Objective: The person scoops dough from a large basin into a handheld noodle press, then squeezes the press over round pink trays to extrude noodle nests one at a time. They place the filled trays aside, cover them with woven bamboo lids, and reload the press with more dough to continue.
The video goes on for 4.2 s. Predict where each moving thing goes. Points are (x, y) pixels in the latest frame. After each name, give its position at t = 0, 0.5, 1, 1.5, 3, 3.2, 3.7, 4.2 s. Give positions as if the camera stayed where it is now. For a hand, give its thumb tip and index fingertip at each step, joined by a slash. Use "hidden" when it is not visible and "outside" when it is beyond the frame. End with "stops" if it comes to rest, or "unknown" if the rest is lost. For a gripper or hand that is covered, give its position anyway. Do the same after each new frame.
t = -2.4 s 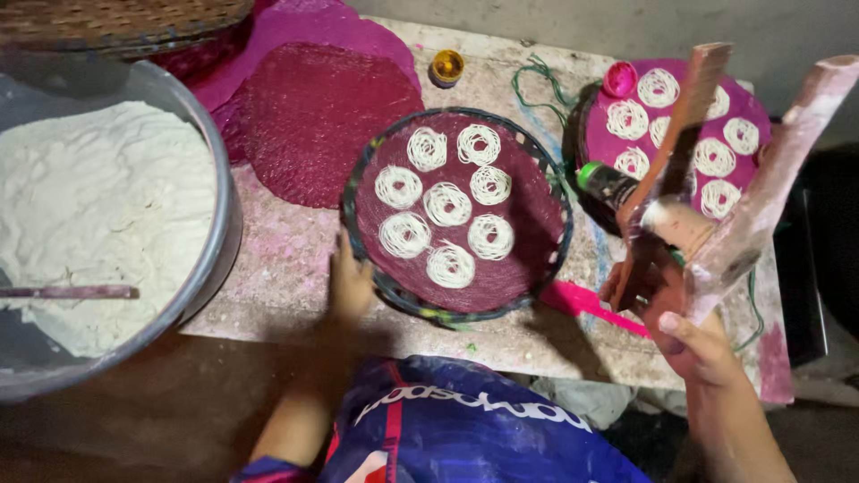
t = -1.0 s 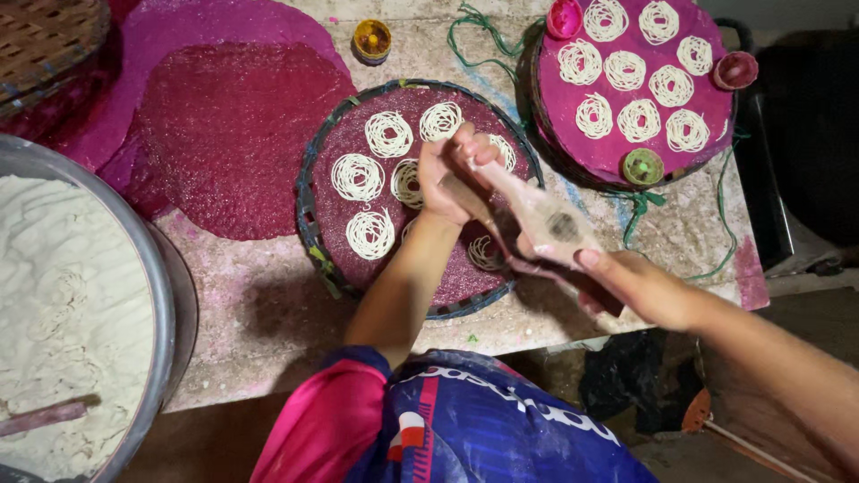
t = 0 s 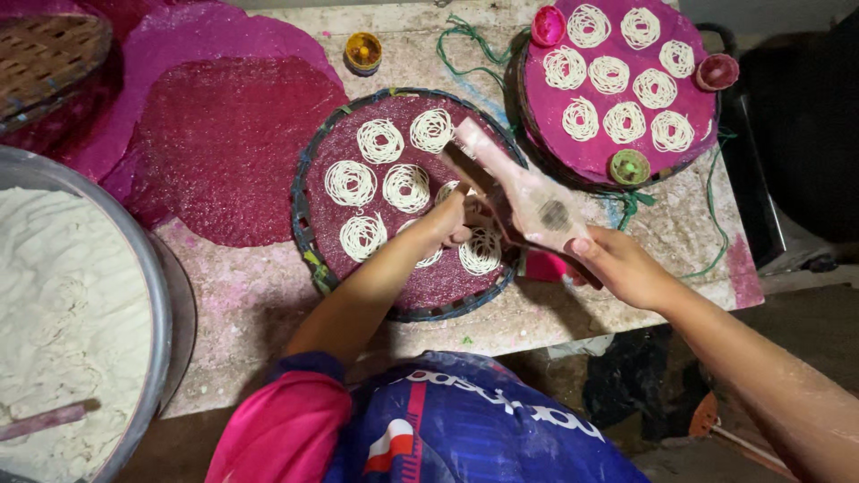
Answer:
wooden noodle press: (534, 217) (541, 236) (600, 242) (648, 259) (631, 258) (594, 240) (433, 228) (417, 212)
dark red round mesh sheet: (235, 150) (235, 150) (246, 137) (251, 141) (416, 186) stops
left hand: (467, 186)/(480, 203) (381, 177)/(389, 151) (294, 211)/(292, 188) (279, 197)/(274, 191) (479, 255)/(475, 240) (469, 237)/(472, 214) (286, 158)/(325, 165) (274, 143)/(314, 162)
right hand: (578, 238)/(568, 257) (608, 272)/(551, 276) (644, 318)/(569, 270) (673, 335)/(600, 277) (655, 327)/(589, 276) (631, 299)/(566, 260) (482, 232)/(494, 280) (456, 228)/(483, 257)

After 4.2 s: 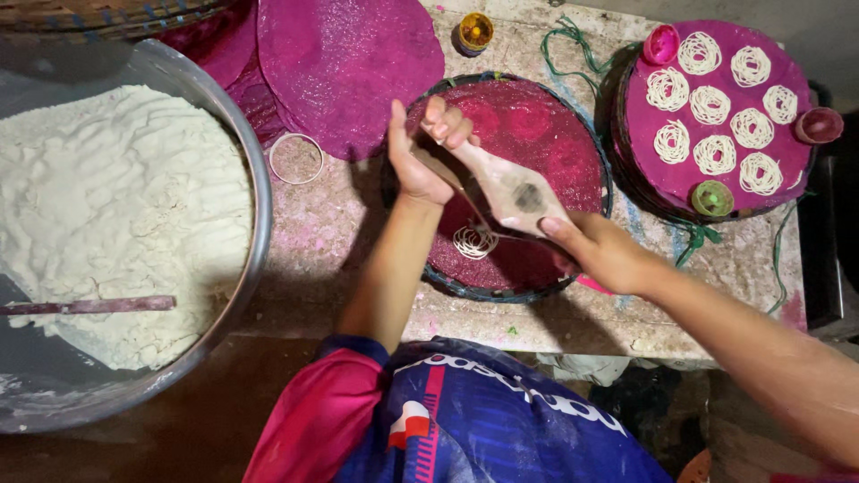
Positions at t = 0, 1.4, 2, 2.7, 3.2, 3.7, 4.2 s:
wooden noodle press: (513, 199) (489, 176) (452, 136) (456, 129) (477, 126) (453, 104) (457, 97)
left hand: (395, 102)/(427, 128) (349, 92)/(394, 104) (315, 70)/(355, 91) (390, 105)/(434, 140) (366, 109)/(396, 102) (339, 40)/(367, 62) (345, 41)/(371, 58)
right hand: (549, 222)/(560, 258) (535, 182)/(537, 234) (487, 150)/(499, 159) (497, 145)/(511, 166) (526, 137)/(527, 181) (489, 110)/(493, 132) (492, 102)/(514, 135)

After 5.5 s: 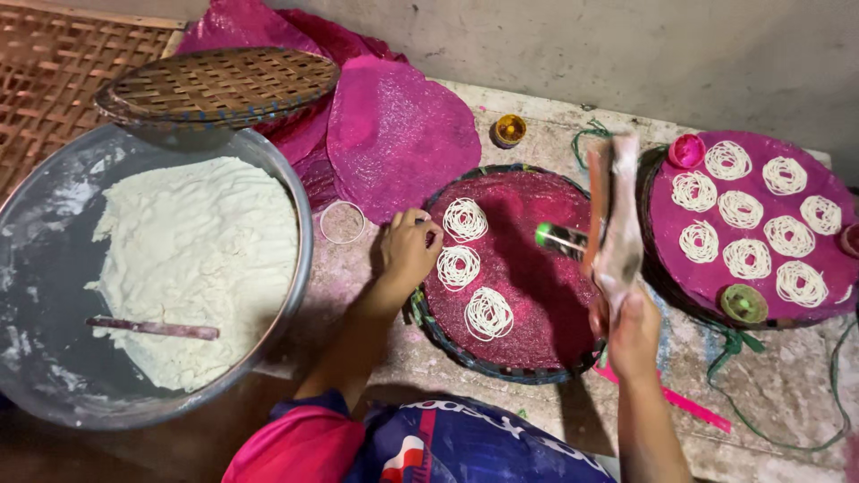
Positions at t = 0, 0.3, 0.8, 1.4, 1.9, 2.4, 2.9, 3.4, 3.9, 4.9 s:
wooden noodle press: (611, 239) (617, 289) (483, 432) (132, 323) (125, 278) (47, 286) outside outside (40, 301) (6, 255)
long thin dough knife: (152, 327) (152, 327) (152, 327) (152, 327) (152, 327) (152, 327) (116, 326) (121, 305) (128, 279) (184, 272)
left hand: (439, 237)/(437, 236) (496, 307)/(502, 253) (464, 444)/(485, 403) (82, 361)/(142, 327) (144, 311)/(148, 298) (82, 297)/(37, 267) outside outside (69, 312)/(18, 265) (63, 278)/outside
right hand: (642, 296)/(598, 282) (625, 354)/(610, 359) (550, 469)/(549, 412) (234, 269)/(196, 258) (69, 312)/(27, 264) (59, 297)/(18, 290) (172, 321)/(157, 308) (185, 333)/(199, 324) (143, 280)/(153, 273) (210, 293)/(198, 264)

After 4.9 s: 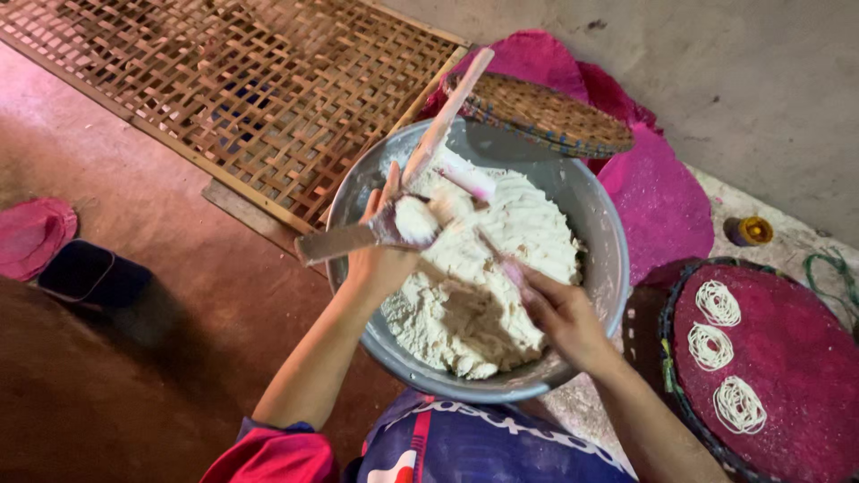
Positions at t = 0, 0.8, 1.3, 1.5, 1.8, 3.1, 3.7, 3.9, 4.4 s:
wooden noodle press: (409, 208) (445, 262) (425, 246) (445, 259) (416, 258) (434, 250) (437, 251) (392, 226) (419, 208)
long thin dough knife: (510, 268) (522, 280) (519, 261) (519, 281) (510, 268) (518, 278) (522, 281) (494, 240) (467, 268)
left hand: (426, 240)/(387, 165) (455, 294)/(460, 247) (440, 285)/(436, 244) (467, 301)/(466, 243) (434, 282)/(424, 221) (447, 277)/(442, 216) (441, 272)/(438, 212) (420, 244)/(405, 201) (420, 230)/(416, 196)
right hand: (526, 295)/(515, 265) (509, 302)/(496, 286) (561, 278)/(530, 256) (505, 295)/(499, 281) (556, 291)/(532, 266) (494, 284)/(482, 265) (508, 285)/(488, 263) (523, 285)/(502, 241) (491, 299)/(484, 266)

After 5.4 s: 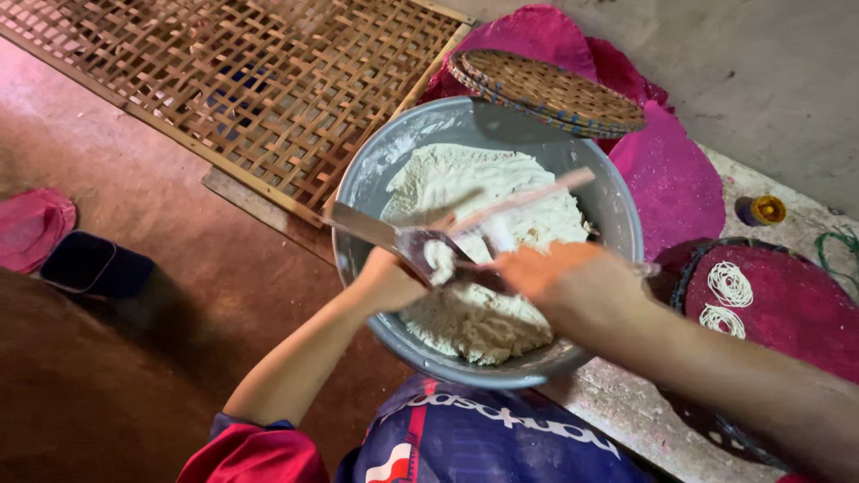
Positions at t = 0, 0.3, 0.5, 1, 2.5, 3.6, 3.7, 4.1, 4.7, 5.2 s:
wooden noodle press: (438, 250) (427, 231) (430, 247) (343, 167) outside outside outside outside (855, 395) outside
long thin dough knife: (517, 270) (505, 258) (525, 248) (503, 264) (448, 292) stops
left hand: (445, 271)/(447, 221) (438, 266)/(432, 210) (451, 281)/(449, 216) (367, 199)/(366, 175) (778, 358)/(772, 302) outside outside outside (778, 279)/(796, 283) (787, 277)/(810, 283)
right hand: (534, 289)/(504, 271) (545, 274)/(515, 250) (557, 264)/(528, 248) (533, 287)/(510, 239) outside outside outside outside outside/(841, 474) outside

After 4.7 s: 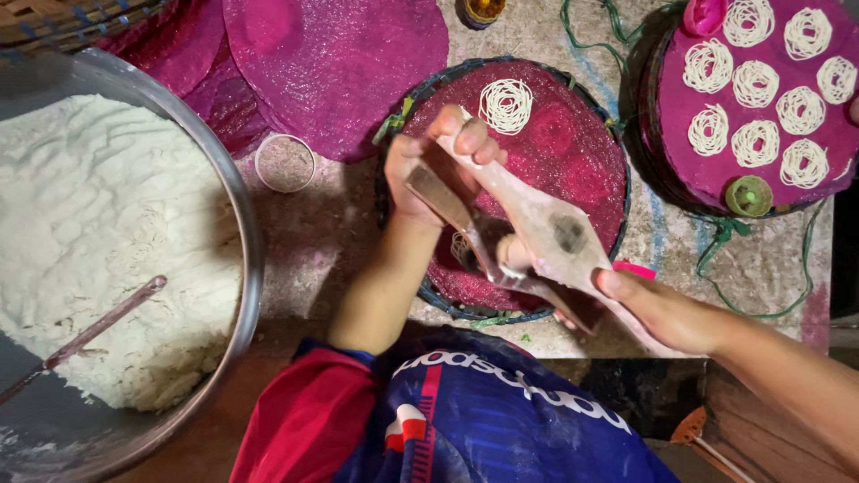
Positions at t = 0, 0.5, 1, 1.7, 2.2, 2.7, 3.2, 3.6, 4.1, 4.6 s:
wooden noodle press: (540, 241) (544, 238) (560, 226) (566, 220) (567, 166) (578, 150) (574, 142) (610, 163) (587, 248) (587, 241)
left hand: (416, 143)/(440, 137) (428, 132)/(455, 129) (470, 162)/(501, 184) (436, 113)/(523, 69) (452, 59)/(478, 66) (466, 44)/(486, 53) (490, 104)/(516, 131) (496, 131)/(496, 107) (502, 123)/(527, 152) (499, 114)/(521, 147)
right hand: (609, 274)/(570, 302) (606, 272)/(577, 316) (620, 268)/(583, 290) (637, 244)/(579, 269) (626, 188)/(604, 242) (628, 182)/(615, 228) (629, 174)/(605, 212) (665, 205)/(617, 230) (632, 286)/(614, 314) (622, 283)/(610, 311)

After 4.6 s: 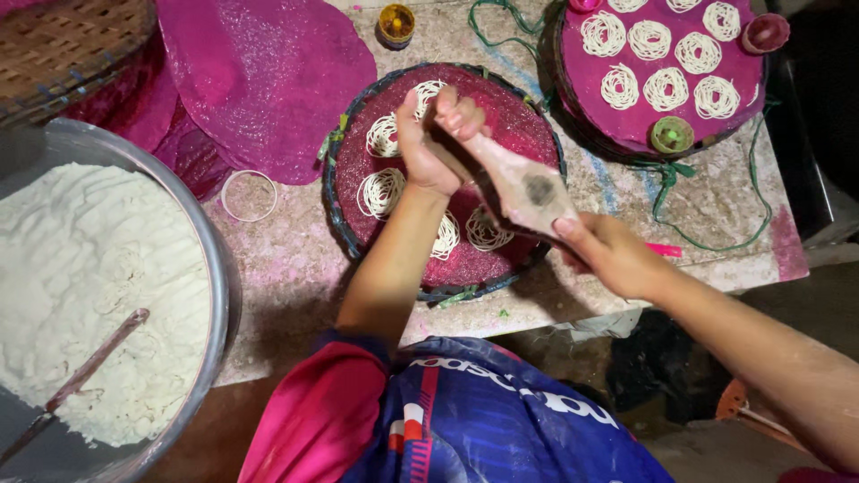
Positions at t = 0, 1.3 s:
wooden noodle press: (521, 192) (539, 183)
left hand: (413, 96)/(439, 120) (428, 76)/(492, 72)
right hand: (563, 222)/(566, 257) (594, 191)/(572, 234)

